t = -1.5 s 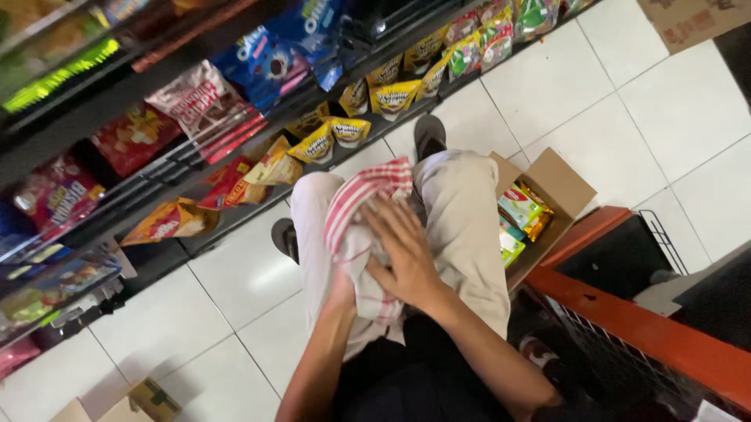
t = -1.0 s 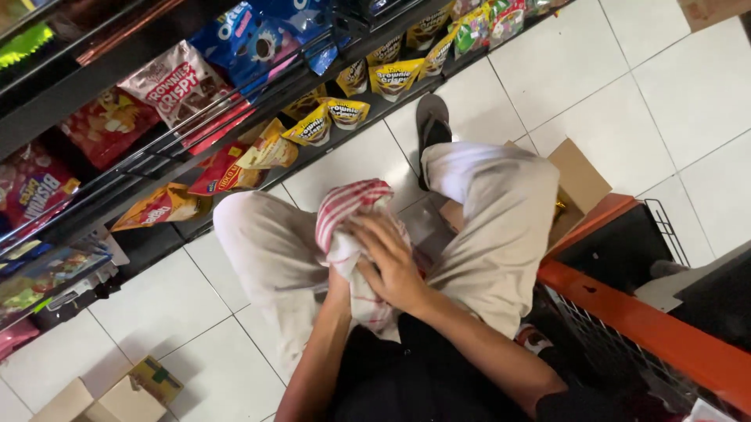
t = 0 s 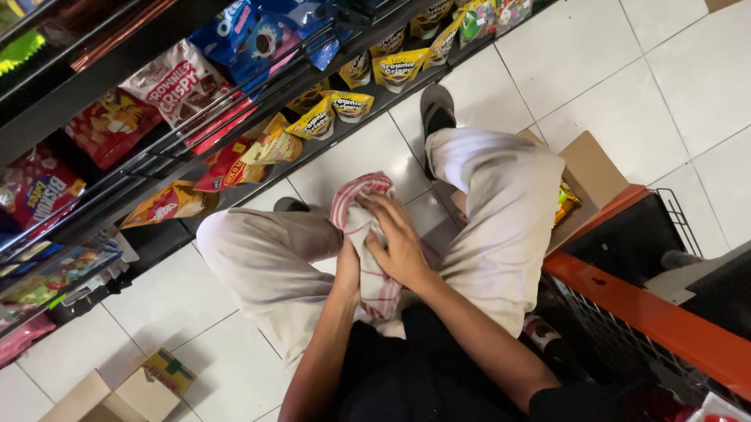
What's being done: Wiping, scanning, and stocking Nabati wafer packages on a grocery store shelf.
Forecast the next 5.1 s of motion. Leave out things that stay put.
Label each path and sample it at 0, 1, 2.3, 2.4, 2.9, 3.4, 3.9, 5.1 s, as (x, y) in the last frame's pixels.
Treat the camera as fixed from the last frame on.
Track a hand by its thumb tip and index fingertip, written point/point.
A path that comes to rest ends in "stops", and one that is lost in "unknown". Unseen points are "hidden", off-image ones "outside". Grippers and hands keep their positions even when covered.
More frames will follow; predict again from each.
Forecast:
red and white striped cloth: (364, 234) (360, 231) (331, 213) (327, 217) (358, 212) (356, 212) (367, 210) (340, 196)
pink Nabati wafer pack: hidden hidden (316, 167) (316, 170) (340, 198) (333, 202) (341, 199) (355, 237)
left hand: (352, 229)/(371, 220) (348, 222)/(364, 208) (302, 203)/(314, 186) (305, 205)/(306, 188) (328, 200)/(345, 184) (321, 191)/(335, 183) (330, 194)/(333, 183) (340, 207)/(357, 195)
right hand: (368, 237)/(362, 200) (373, 227)/(365, 191) (353, 248)/(337, 225) (352, 257)/(335, 238) (365, 218)/(354, 193) (371, 216)/(355, 202) (381, 218)/(373, 199) (357, 228)/(338, 194)

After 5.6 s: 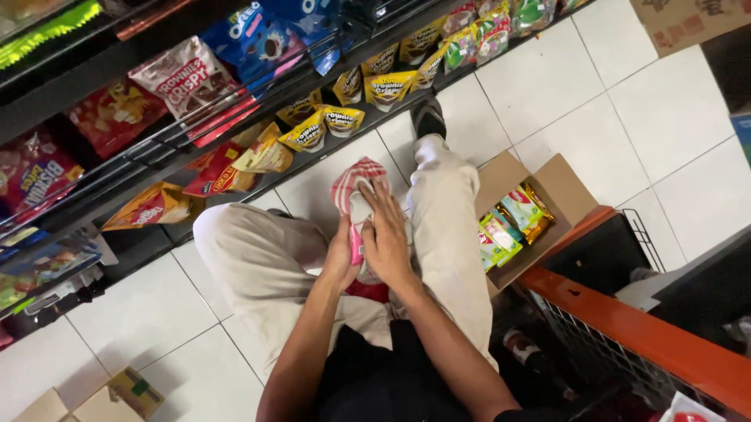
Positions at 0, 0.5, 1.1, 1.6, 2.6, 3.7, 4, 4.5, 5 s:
red and white striped cloth: (361, 195) (364, 197) (355, 225) (460, 276) (462, 301) stops
pink Nabati wafer pack: (354, 241) (352, 232) (329, 216) (304, 194) (344, 177) (348, 157) (356, 155) (355, 153) (377, 165)
black barcode scanner: hidden hidden hidden hidden (385, 12) (491, 196) (477, 227) (411, 225) (470, 41)
left hand: (342, 214)/(366, 207) (337, 209)/(362, 198) (318, 202)/(326, 191) (300, 189)/(324, 169) (323, 179)/(332, 167) (331, 176)/(328, 157) (336, 177)/(337, 157) (336, 175)/(338, 157) (356, 172)/(358, 151)
right hand: (369, 225)/(363, 186) (372, 218)/(367, 181) (361, 219)/(361, 184) (534, 266)/(532, 208) (352, 72)/outside (469, 248)/(467, 228) (462, 230)/(458, 231) (394, 244)/(395, 236) (450, 98)/(485, 42)

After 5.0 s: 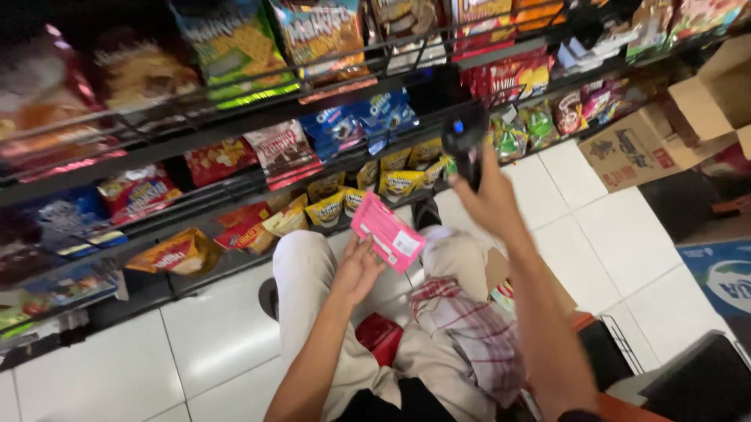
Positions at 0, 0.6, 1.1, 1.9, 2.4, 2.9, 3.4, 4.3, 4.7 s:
pink Nabati wafer pack: (387, 232) (391, 194) (411, 176) (517, 139) hidden hidden outside outside outside
black barcode scanner: (466, 141) (445, 81) (526, 104) stops
left hand: (369, 237)/(371, 221) (381, 198)/(395, 188) (406, 168)/(445, 194) (476, 160)/(510, 103) unknown
right hand: (453, 177)/(475, 142) (448, 106)/(451, 67) (463, 156)/(460, 144) (561, 142)/(538, 114) (386, 231)/(389, 222) (378, 234)/(380, 227) (381, 230)/(385, 226) (385, 235)/(389, 233) (384, 235)/(388, 233)

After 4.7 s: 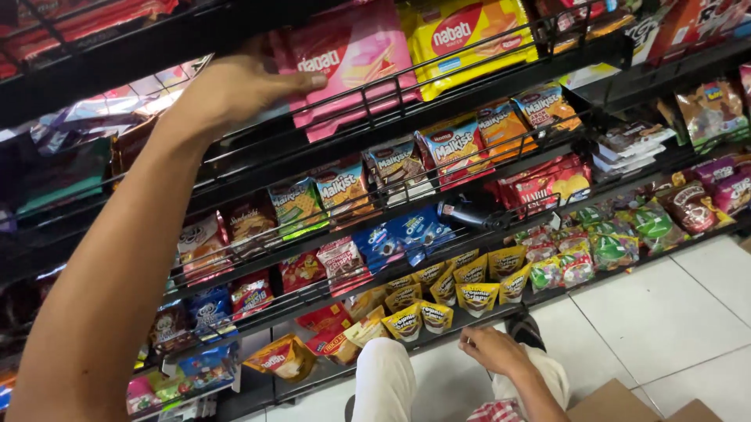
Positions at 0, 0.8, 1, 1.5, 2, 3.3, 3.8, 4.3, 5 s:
pink Nabati wafer pack: (343, 56) (346, 72) (352, 76) (352, 86) (351, 96) (347, 26) (333, 15) (341, 69) hidden
left hand: (318, 85)/(271, 27) (326, 108)/(325, 34) (331, 103)/(333, 42) unknown

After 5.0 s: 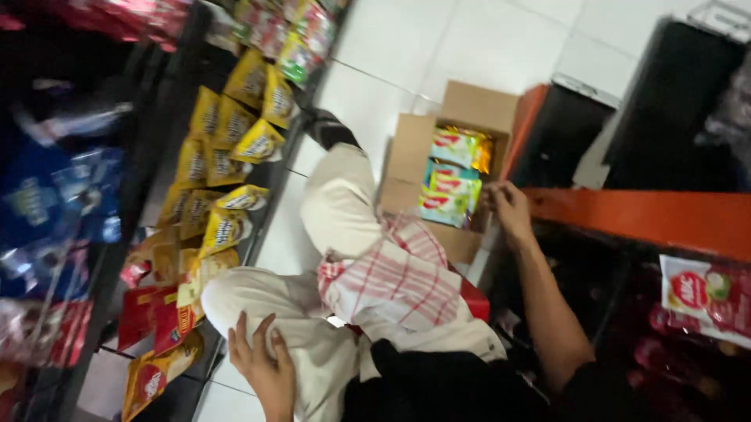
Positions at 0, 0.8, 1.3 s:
green and light blue Nabati wafer pack: (446, 204) (437, 174) (495, 145)
right hand: (493, 185)/(486, 188) (451, 186)/(452, 170) (507, 168)/(517, 159)

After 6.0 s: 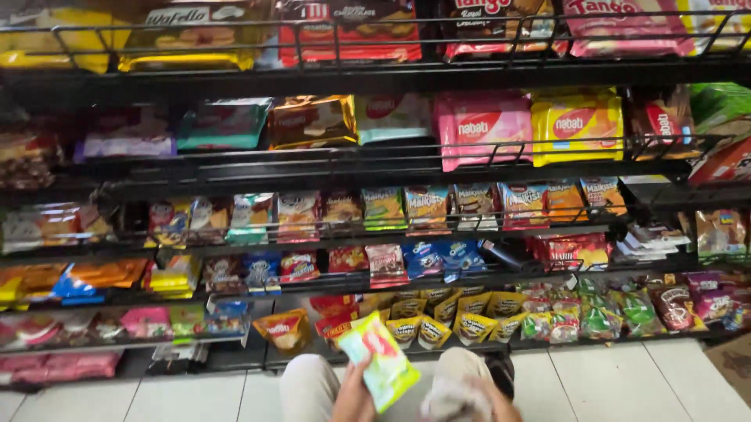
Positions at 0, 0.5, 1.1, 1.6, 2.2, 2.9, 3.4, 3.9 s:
red and white striped cloth: (455, 401) (452, 344) (406, 357) (416, 338) (410, 359) (408, 357) (434, 341) (423, 369)
green and light blue Nabati wafer pack: (379, 359) (405, 322) (400, 321) (406, 389) (393, 332) (392, 352) (394, 348) (399, 349)
left hand: (374, 365)/(374, 344) (381, 353)/(417, 347) (384, 356)/(405, 341) (392, 355)/(415, 344) (369, 339)/(405, 336) (371, 346)/(407, 336) (396, 346)/(399, 337) (399, 346)/(404, 333)
right hand: (486, 412)/(481, 378) (402, 367)/(418, 313) (380, 393)/(381, 340) (393, 371)/(398, 326) (385, 413)/(380, 364) (398, 378)/(396, 334) (431, 349)/(421, 320) (416, 361)/(417, 327)

